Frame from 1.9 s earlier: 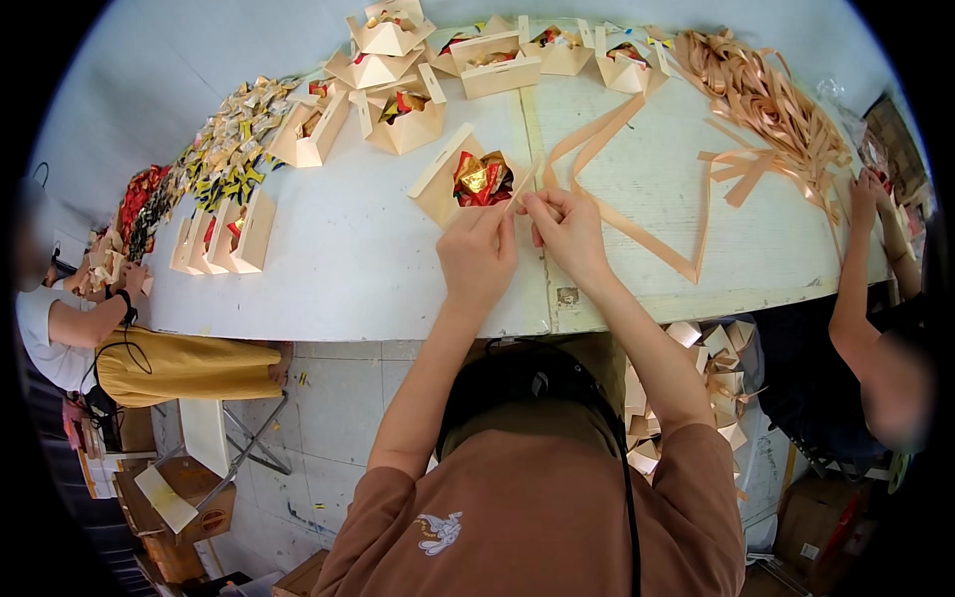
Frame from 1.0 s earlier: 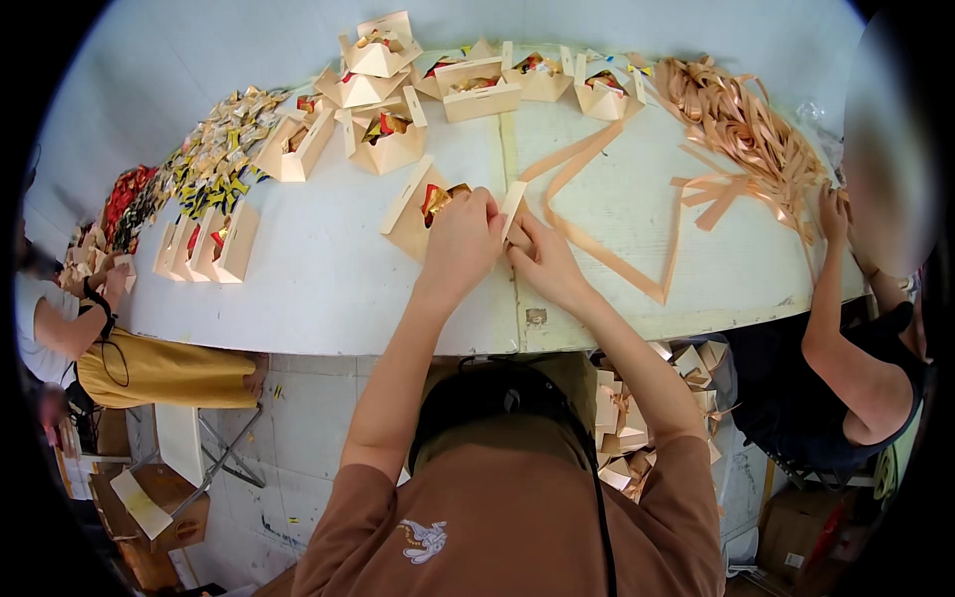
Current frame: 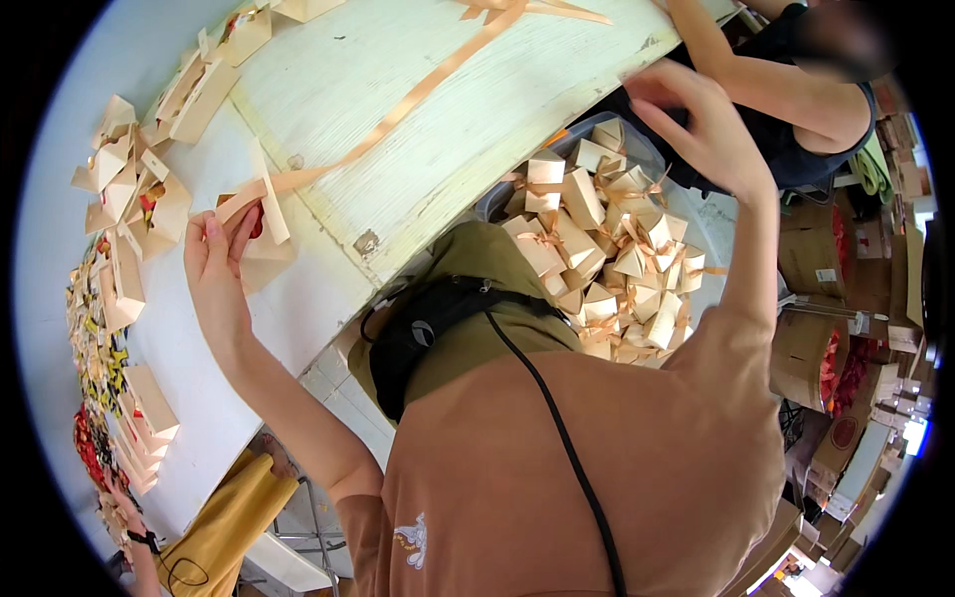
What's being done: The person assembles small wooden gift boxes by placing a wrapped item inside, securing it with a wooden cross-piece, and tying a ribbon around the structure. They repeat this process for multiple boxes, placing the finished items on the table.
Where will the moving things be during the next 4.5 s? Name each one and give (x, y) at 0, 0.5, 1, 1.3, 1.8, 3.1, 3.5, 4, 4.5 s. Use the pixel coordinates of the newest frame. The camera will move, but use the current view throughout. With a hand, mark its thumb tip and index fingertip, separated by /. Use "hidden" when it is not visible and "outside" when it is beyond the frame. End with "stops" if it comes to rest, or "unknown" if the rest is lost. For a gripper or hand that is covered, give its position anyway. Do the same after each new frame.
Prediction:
cream gift box with wrapped sweets: (254, 227) (270, 228) (252, 233) (243, 245) (266, 224) (233, 280) (233, 280) (233, 280) (258, 283)
peach satin ribbon: (391, 119) (409, 91) (297, 135) (294, 147) (326, 119) (303, 182) (336, 149) (270, 203) (261, 251)
left hand: (210, 211)/(229, 205) (206, 217)/(237, 191) (159, 263)/(173, 250) (175, 255)/(178, 251) (246, 254)/(224, 227) (197, 311)/(193, 294) (218, 294)/(230, 286) (227, 314)/(236, 313) (169, 363)/(188, 371)
right hand: (643, 112)/(627, 86) (301, 207)/(269, 146) (270, 216)/(223, 158) (187, 233)/(196, 220) (235, 228)/(245, 216) (267, 158)/(274, 134) (406, 78)/(416, 88) (314, 109)/(311, 105) (373, 94)/(380, 95)

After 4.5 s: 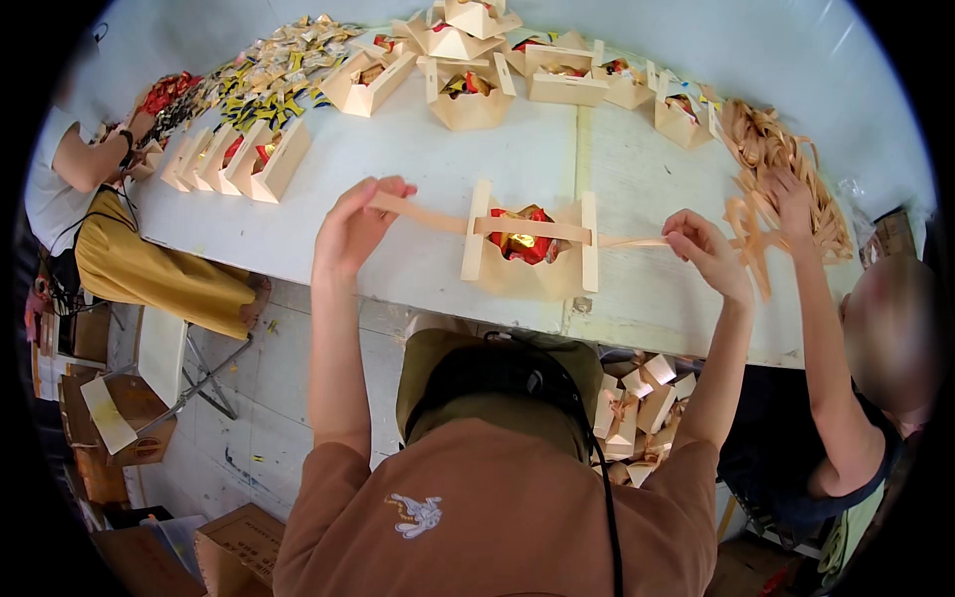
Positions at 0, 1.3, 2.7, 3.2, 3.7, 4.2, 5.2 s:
cream gift box with wrapped sweets: (527, 248) (541, 283) (523, 286) (533, 285) (545, 292) (546, 295) (541, 271)
peach satin ribbon: (531, 228) (544, 207) (545, 225) (563, 222) (550, 233) (573, 252) (542, 264)
left hand: (370, 179)/(374, 202) (545, 172)/(552, 161) (549, 197)/(557, 186) (568, 197)/(566, 187) (561, 210)/(542, 220) (553, 245)/(547, 248) (540, 288)/(527, 244)
right hand: (666, 237)/(667, 241) (545, 257)/(546, 221) (541, 273)/(527, 258) (589, 213)/(580, 178) (565, 274)/(561, 253) (570, 214)/(561, 227) (549, 319)/(577, 254)

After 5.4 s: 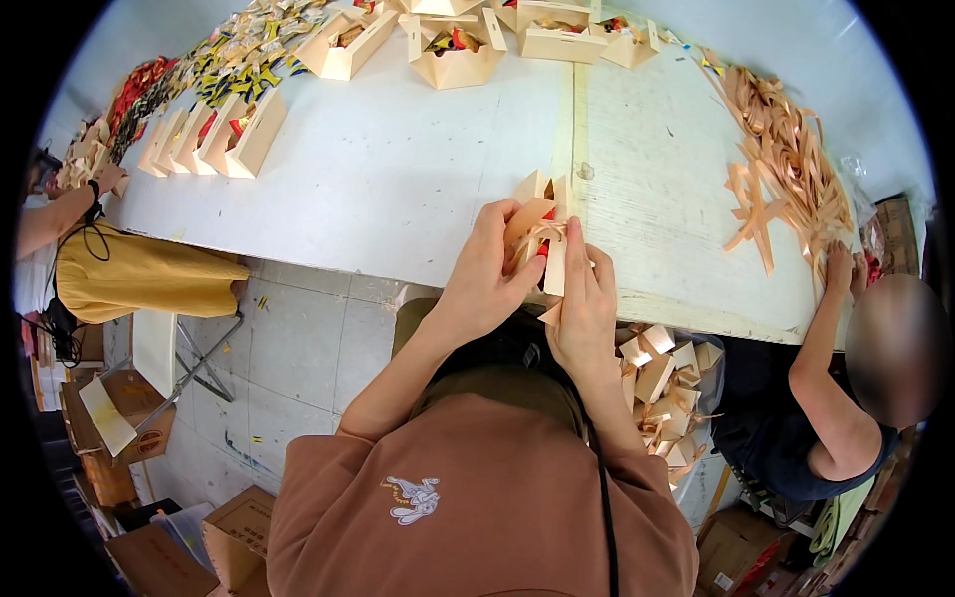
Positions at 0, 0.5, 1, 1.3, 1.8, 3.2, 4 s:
cream gift box with wrapped sweets: (540, 239) (541, 239) (550, 231) (553, 230) hidden (519, 223) (517, 232)
peach satin ribbon: (540, 231) (543, 230) (554, 220) (557, 192) (559, 186) (514, 209) (517, 234)
left hand: (536, 254)/(520, 210) (529, 250)/(525, 200) (556, 233)/(544, 188) (565, 212)/(541, 180) (568, 210)/(544, 181) (525, 214)/(504, 184) (494, 245)/(503, 235)
right hand: (560, 285)/(578, 221) (557, 272)/(574, 221) (555, 258)/(579, 216) (555, 264)/(571, 223) (540, 247)/(561, 210) (532, 273)/(538, 212) (535, 237)/(529, 194)

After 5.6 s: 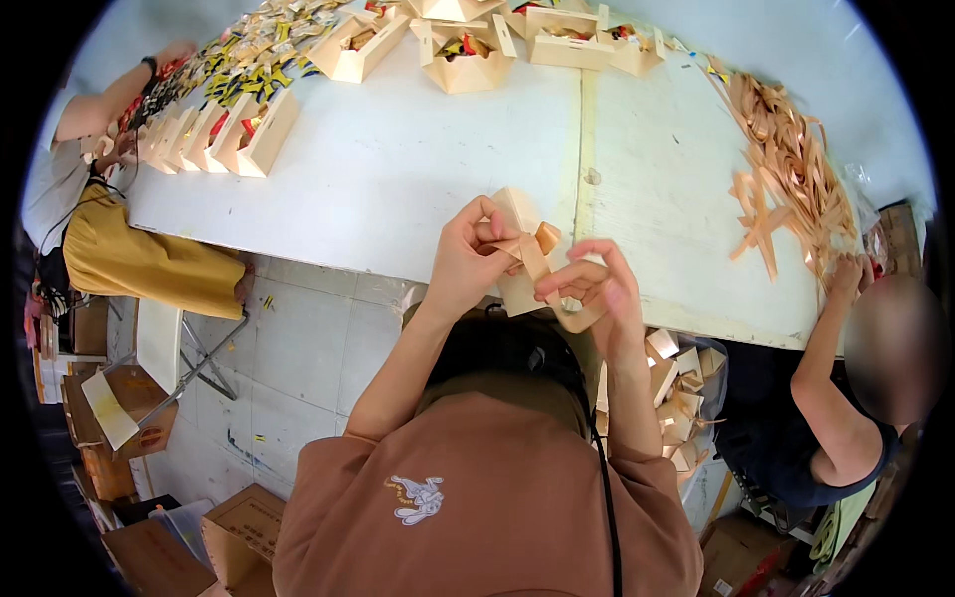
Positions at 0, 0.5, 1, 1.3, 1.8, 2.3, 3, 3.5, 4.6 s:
cream gift box with wrapped sweets: (522, 254) (538, 253) (534, 242) (546, 269) (679, 419) hidden hidden hidden hidden
peach satin ribbon: (537, 261) (542, 246) (543, 240) (548, 255) (688, 423) hidden hidden hidden hidden
cream gift box with wrapped sweets: (264, 133) (264, 133) (264, 133) (264, 133) (264, 133) (264, 133) (330, 154) (488, 198) (509, 233)
peach satin ribbon: hidden hidden hidden hidden hidden hidden (681, 216) (677, 245) (679, 227)
left hand: (519, 243)/(498, 235) (527, 240)/(507, 241) (536, 245)/(512, 241) (534, 252)/(508, 236) (651, 386)/(656, 358) (428, 88)/(420, 50) (384, 170)/(377, 158) (529, 250)/(532, 222) (564, 285)/(574, 251)
right hand: (568, 277)/(562, 248) (553, 254)/(566, 252) (547, 256)/(557, 262) (564, 255)/(569, 261) (724, 435)/(718, 440) (730, 249)/(733, 216) (587, 236)/(570, 227) (546, 223)/(541, 224) (595, 248)/(597, 236)

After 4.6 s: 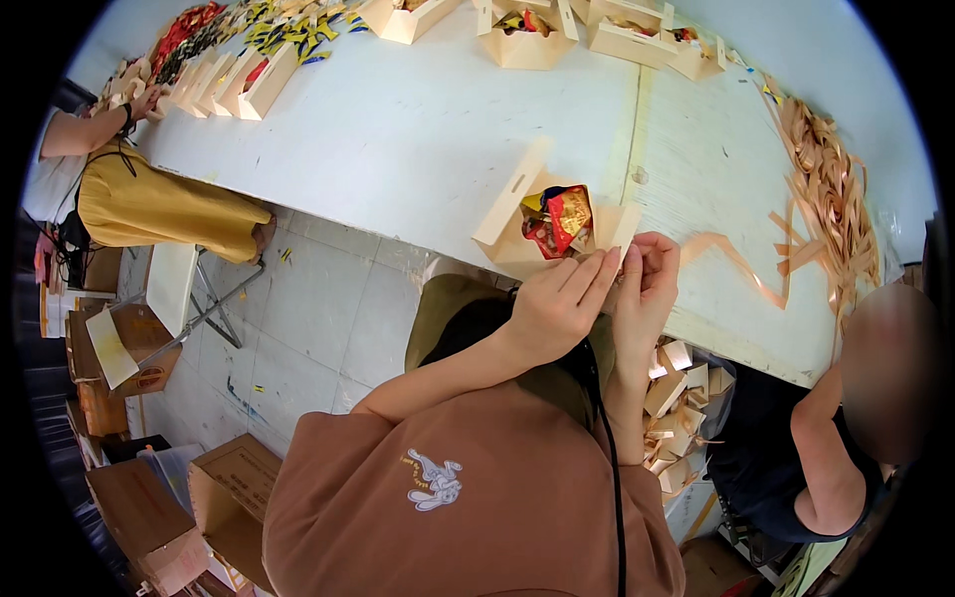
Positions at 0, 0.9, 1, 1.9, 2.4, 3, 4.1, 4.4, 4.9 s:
cream gift box with wrapped sweets: (552, 221) (548, 227) (548, 231) (545, 237) (539, 229) (558, 231) (544, 252) (553, 227) (565, 241)
peach satin ribbon: (721, 243) (728, 237) (723, 237) (691, 257) (687, 254) (663, 248) (548, 225) (554, 198) (556, 196)
left hand: (596, 282)/(613, 249) (611, 245)/(603, 243) (616, 247)/(609, 238) (517, 228)/(524, 192) (513, 234)/(528, 189) (462, 191)/(461, 171) (407, 181)/(409, 195) (398, 167)/(417, 187) (415, 109)/(442, 120)
right hand: (633, 249)/(637, 237) (625, 248)/(634, 224) (630, 246)/(633, 223) (534, 211)/(547, 218) (519, 215)/(529, 222) (508, 213)/(535, 210) (693, 256)/(688, 250) (705, 220)/(701, 213) (714, 165)/(709, 155)

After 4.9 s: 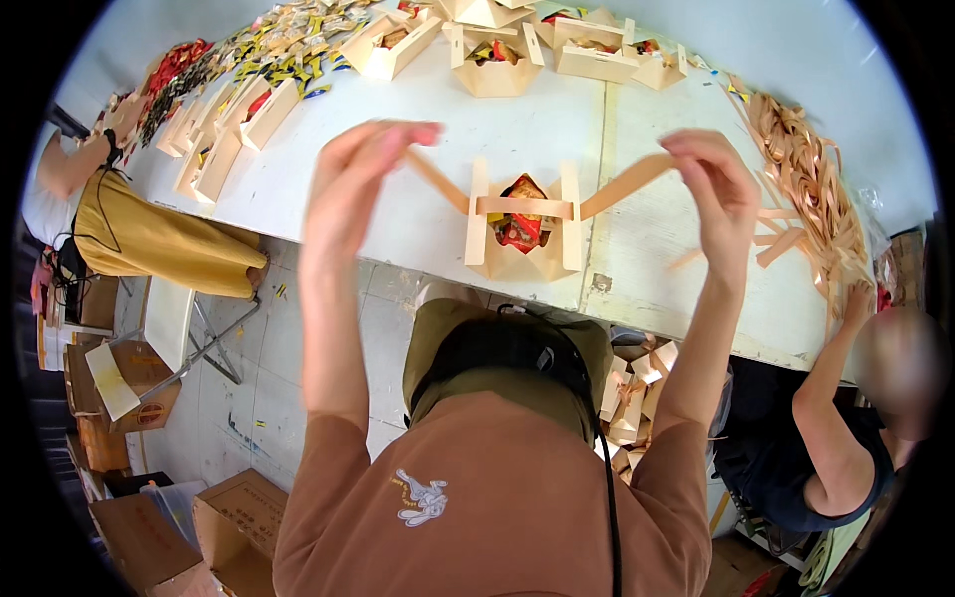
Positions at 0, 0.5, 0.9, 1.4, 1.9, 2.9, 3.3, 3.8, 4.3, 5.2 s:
cream gift box with wrapped sweets: (522, 224) (520, 242) (542, 257) (543, 235) (556, 244) (552, 236) (555, 242) (552, 248) (554, 246) (573, 264)
peach satin ribbon: (530, 207) (562, 177) (581, 225) (538, 221) (553, 235) (544, 230) (563, 231) (560, 239) (564, 235) (569, 251)
left hand: (400, 138)/(424, 147) (584, 169)/(583, 164) (572, 209)/(568, 202) (468, 217)/(458, 208) (544, 256)/(537, 201) (546, 256)/(535, 202) (558, 254)/(556, 201) (493, 249)/(492, 256) (518, 251)/(521, 250) (563, 243)/(538, 246)
right hand: (674, 163)/(669, 155) (594, 153)/(595, 161) (589, 139)/(549, 141) (607, 223)/(614, 201) (560, 301)/(599, 231) (546, 287)/(569, 224) (573, 245)/(573, 215) (622, 231)/(626, 234) (623, 245)/(626, 248) (580, 253)/(577, 239)

